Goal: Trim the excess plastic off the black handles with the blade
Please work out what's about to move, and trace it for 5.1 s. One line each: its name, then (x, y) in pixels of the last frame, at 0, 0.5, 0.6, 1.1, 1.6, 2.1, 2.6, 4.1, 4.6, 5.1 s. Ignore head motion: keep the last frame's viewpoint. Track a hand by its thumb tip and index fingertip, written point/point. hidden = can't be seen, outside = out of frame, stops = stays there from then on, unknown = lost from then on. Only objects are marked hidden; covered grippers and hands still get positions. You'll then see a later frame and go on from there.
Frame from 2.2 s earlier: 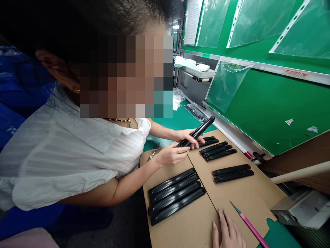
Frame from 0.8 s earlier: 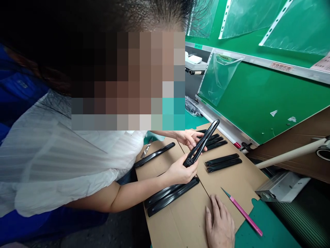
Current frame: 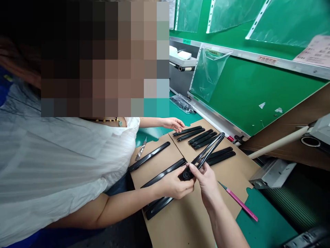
black hinged two-piece handle assembly: (203, 156) outside hidden hidden hidden hidden hidden hidden hidden hidden
left hand: (187, 173)/(196, 170) (185, 247)/outside outside outside outside outside outside outside outside outside
right hand: (192, 164)/(194, 158) (245, 236)/(235, 206) outside/(244, 238) unknown

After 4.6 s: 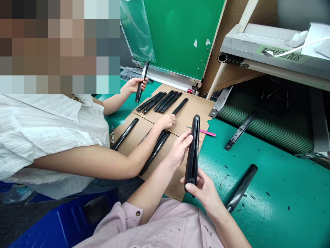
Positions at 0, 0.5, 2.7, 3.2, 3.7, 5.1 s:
black hinged two-piece handle assembly: (193, 154) (193, 156) (182, 156) (181, 156) (187, 154) (189, 160)
small white rectangular block: hidden hidden hidden hidden (222, 157) (230, 125)
left hand: (193, 136)/(197, 133) (191, 138)/(201, 142) (185, 133)/(195, 136) (183, 132)/(193, 135) (186, 132)/(200, 136) (190, 137)/(206, 139)
right hand: (187, 184)/(187, 170) (187, 189)/(186, 174) outside unknown

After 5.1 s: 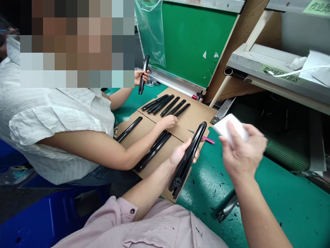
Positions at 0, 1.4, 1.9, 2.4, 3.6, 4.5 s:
black hinged two-piece handle assembly: (188, 159) (190, 151) (186, 157) (183, 153) (184, 157) (185, 173)
small white rectangular block: (230, 130) (182, 178) hidden hidden hidden hidden
left hand: (192, 138)/(206, 142) (189, 140)/(202, 143) (186, 136)/(200, 137) (185, 134)/(198, 132) (184, 136)/(196, 136) (182, 166)/(188, 172)
right hand: (220, 138)/(229, 125) (181, 183)/(178, 169) unknown

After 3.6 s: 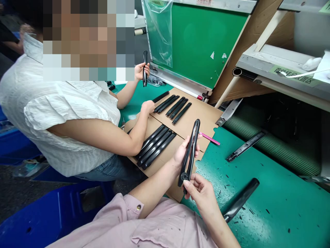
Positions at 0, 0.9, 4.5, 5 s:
black hinged two-piece handle assembly: (190, 156) (191, 171) hidden hidden
glossy black handle half: (245, 146) (245, 146) (245, 146) (254, 141)
left hand: (189, 136)/(202, 136) (189, 164)/(195, 171) outside/(288, 237) (258, 154)/(252, 144)
right hand: (185, 181)/(186, 186) (188, 210)/(187, 209) unknown

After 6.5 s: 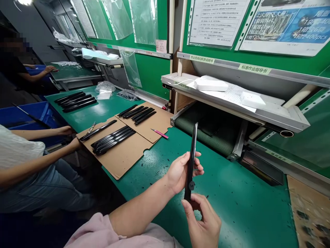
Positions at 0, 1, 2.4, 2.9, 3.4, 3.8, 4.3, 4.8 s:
glossy black handle half: (191, 163) (187, 164) (165, 156) (186, 173) (206, 187) (203, 184) (202, 190) (202, 190)
glossy black handle half: hidden hidden hidden hidden hidden (218, 128) (205, 151) (192, 159)
left hand: (190, 152)/(199, 155) (188, 155)/(197, 161) (163, 157)/(160, 151) (193, 168)/(190, 164) (210, 202)/(210, 180) (200, 191)/(203, 180) (202, 160)/(202, 153) (195, 174)/(193, 159)
right hand: (187, 202)/(188, 200) (187, 196)/(189, 192) (184, 197)/(182, 195) (188, 196)/(189, 192) (225, 172)/(225, 173) (212, 128)/(216, 130) (203, 169)/(206, 167) (190, 184)/(192, 179)

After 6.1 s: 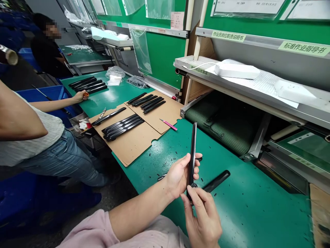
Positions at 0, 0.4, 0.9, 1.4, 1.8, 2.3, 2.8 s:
glossy black handle half: (192, 162) (190, 161) (156, 143) (135, 135) (143, 148) (132, 133) (133, 131)
left hand: (190, 153)/(201, 155) (190, 152)/(199, 154) (160, 149)/(159, 147) (153, 142)/(151, 141) (159, 143)/(159, 143) (135, 136)/(133, 133) (186, 128)/(188, 127)
right hand: (188, 196)/(188, 188) (185, 197)/(186, 187) (181, 198)/(181, 191) unknown

